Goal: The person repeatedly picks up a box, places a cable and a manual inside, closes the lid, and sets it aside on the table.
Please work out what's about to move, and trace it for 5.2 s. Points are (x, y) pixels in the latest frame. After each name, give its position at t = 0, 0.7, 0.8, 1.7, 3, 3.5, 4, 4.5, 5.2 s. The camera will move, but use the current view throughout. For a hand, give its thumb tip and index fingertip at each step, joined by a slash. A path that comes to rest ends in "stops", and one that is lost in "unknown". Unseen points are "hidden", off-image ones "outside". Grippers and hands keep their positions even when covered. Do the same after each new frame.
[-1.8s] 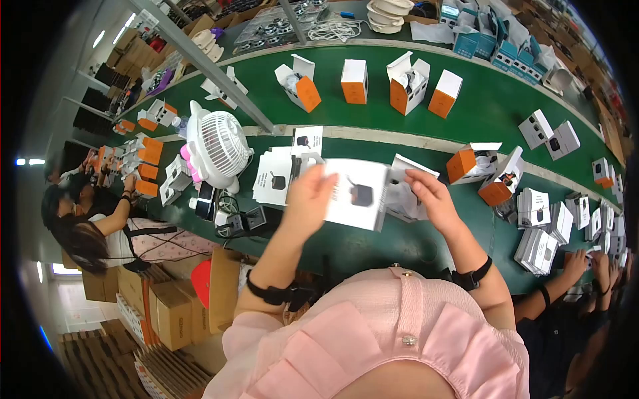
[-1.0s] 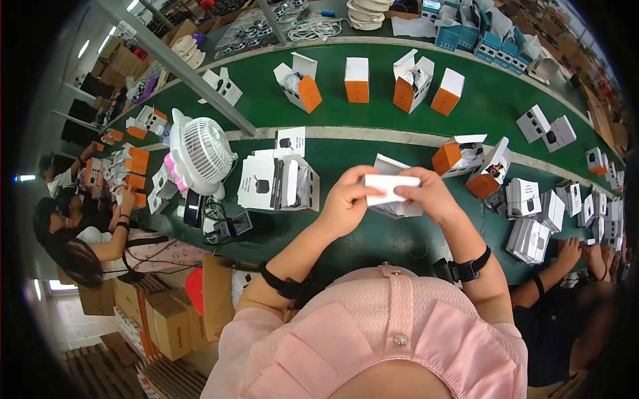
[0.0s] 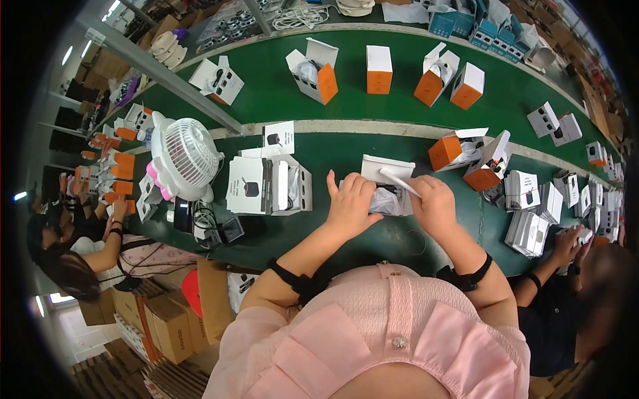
white and orange product box: (385, 190) (379, 194) (378, 195) (370, 181) (375, 198) (372, 204) (366, 203) (340, 109) (377, 67)
white and orange product box: (217, 81) (217, 81) (217, 81) (217, 81) (217, 81) (217, 81) (217, 81) (217, 81) (340, 62)
white instruction manual: (399, 183) (393, 191) (389, 194) (374, 188) hidden hidden hidden hidden hidden
left hand: (379, 216)/(373, 190) (374, 221)/(374, 191) (375, 220)/(377, 190) (370, 219)/(373, 195) (364, 199)/(359, 176) (356, 211)/(363, 196) (353, 224)/(359, 206) (327, 156)/(316, 141) (333, 83)/(336, 87)
right hand: (414, 192)/(407, 183) (408, 201)/(402, 187) (405, 203)/(398, 190) (388, 192)/(391, 189) (383, 205)/(375, 177) (388, 214)/(376, 189) (385, 223)/(370, 198) (381, 136)/(390, 105) (392, 108)/(403, 83)

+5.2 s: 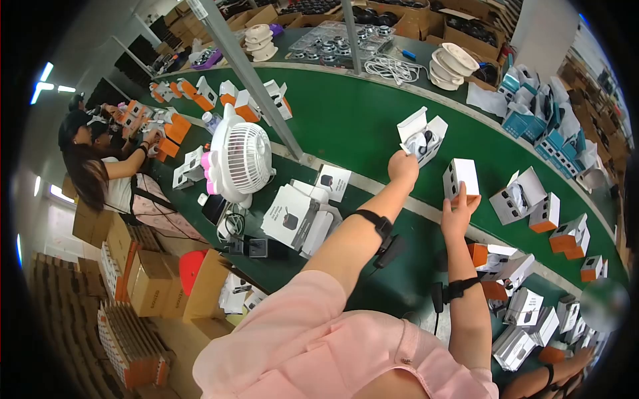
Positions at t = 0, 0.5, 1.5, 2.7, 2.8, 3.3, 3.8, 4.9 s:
white and orange product box: (460, 183) (513, 251) stops
white and orange product box: (423, 138) (404, 256) (396, 273) (396, 273) (396, 273) (400, 272) (398, 265) (391, 262)
white instruction manual: (287, 215) (287, 215) (272, 226) (379, 318) (380, 312) (413, 295) (409, 262) hidden
left hand: (410, 155)/(411, 159) (373, 256)/(375, 258) (253, 228)/(258, 222) (369, 312)/(376, 299) (371, 314)/(379, 290) (392, 284)/(396, 262) (379, 282)/(390, 264) (376, 282)/(389, 265)
right hand: (451, 200)/(469, 181) (457, 206)/(459, 195) (421, 307)/(422, 297) (402, 332)/(385, 321) (397, 341)/(392, 312) (417, 304)/(420, 300) (419, 269)/(423, 269) (395, 267)/(395, 263)

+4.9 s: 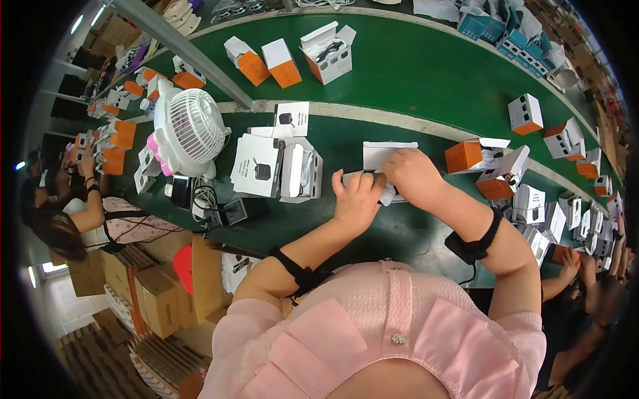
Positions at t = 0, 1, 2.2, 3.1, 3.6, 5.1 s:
white and orange product box: (385, 174) (397, 180) (402, 194) (401, 69) (541, 141) (541, 141)
white and orange product box: (246, 61) (246, 61) (246, 61) (246, 61) (351, 62) (383, 185)
white instruction manual: (257, 167) (257, 167) (257, 167) (257, 167) hidden (245, 158)
left hand: (376, 201)/(385, 177) (377, 187)/(367, 177) (378, 215)/(388, 189) (265, 123)/(260, 113) (336, 42)/(346, 36) (230, 147)/(220, 145)
right hand: (392, 177)/(390, 173) (405, 185)/(409, 153) (403, 217)/(390, 190) (404, 94)/(419, 96) (390, 142)/(395, 121) (384, 219)/(376, 204)

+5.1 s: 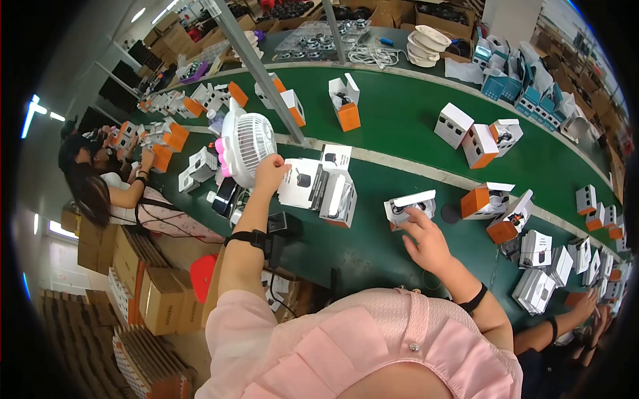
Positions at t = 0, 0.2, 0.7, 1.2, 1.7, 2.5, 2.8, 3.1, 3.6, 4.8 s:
white and orange product box: (410, 209) (409, 210) (415, 208) (415, 208) (415, 208) (405, 200) (401, 200) (397, 201) (395, 192) (400, 194)
white instruction manual: (300, 181) (299, 181) (314, 155) (402, 226) (407, 251) (408, 199) hidden hidden hidden hidden
left hand: (290, 168)/(281, 165) (286, 165)/(282, 167) (281, 161)/(284, 155) (375, 202)/(379, 198) (401, 242)/(399, 237) (397, 230)/(394, 213) (398, 229)/(394, 212) (396, 229)/(394, 212) (396, 226)/(394, 210) (397, 222)/(395, 206)
right hand: (408, 239)/(403, 225) (405, 244)/(401, 235) (403, 233)/(401, 225) (414, 234)/(403, 224) (419, 258)/(409, 245) (428, 203)/(428, 199) (416, 209)/(417, 205) (407, 203)/(407, 202) (405, 203)/(407, 198) (410, 197)/(409, 195)

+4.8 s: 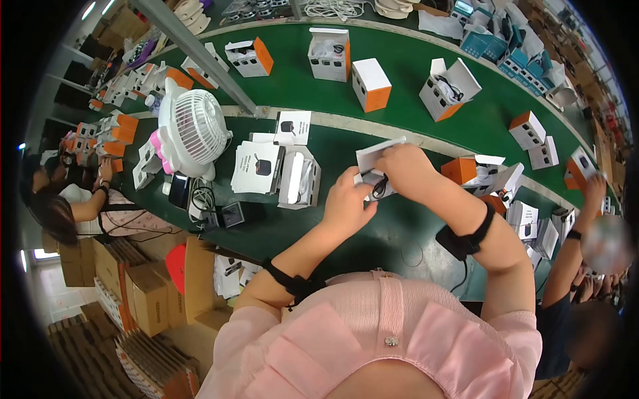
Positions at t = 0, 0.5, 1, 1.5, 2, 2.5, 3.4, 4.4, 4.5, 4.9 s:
white and orange product box: (377, 171) (380, 171) (380, 150) (380, 159) (378, 158) (381, 172) (367, 172) (315, 154) (311, 138) (355, 65)
left hand: (374, 202)/(371, 184) (371, 204)/(366, 174) (372, 190)/(372, 164) (368, 197)/(372, 170) (364, 194)/(368, 165) (342, 177)/(340, 167) (351, 186)/(356, 170) (306, 172)/(302, 139) (308, 152)/(300, 125) (354, 81)/(342, 60)
right hand: (389, 172)/(387, 170) (396, 173)/(395, 174) (387, 161)/(387, 153) (388, 188)/(384, 162) (371, 182)/(370, 176) (428, 182)/(432, 161) (388, 185)/(377, 169) (344, 189)/(346, 153) (344, 203)/(346, 172) (344, 214)/(341, 207)

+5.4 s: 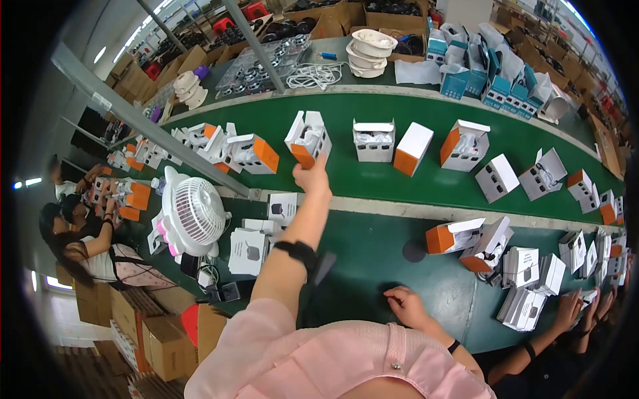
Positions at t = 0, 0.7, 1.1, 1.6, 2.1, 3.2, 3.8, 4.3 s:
white and orange product box: (309, 139) (343, 236) (306, 262) (306, 262) (306, 262) (306, 262) (252, 235) (243, 231)
white instruction manual: (248, 251) (248, 251) (248, 251) (230, 239) (228, 238) (286, 263) (282, 226) hidden
left hand: (322, 155)/(306, 163) (318, 231)/(326, 231) (235, 264)/(232, 263) (214, 243)/(203, 215) (191, 253)/(174, 204) (229, 254)/(234, 241) (240, 256)/(234, 234) (230, 255)/(226, 239)
right hand: (390, 299)/(386, 294) (367, 295)/(360, 286) (337, 307)/(330, 296) (312, 329)/(306, 320) (219, 307)/(198, 278) (246, 267)/(249, 262) (256, 229)/(256, 227) (240, 235)/(239, 231)

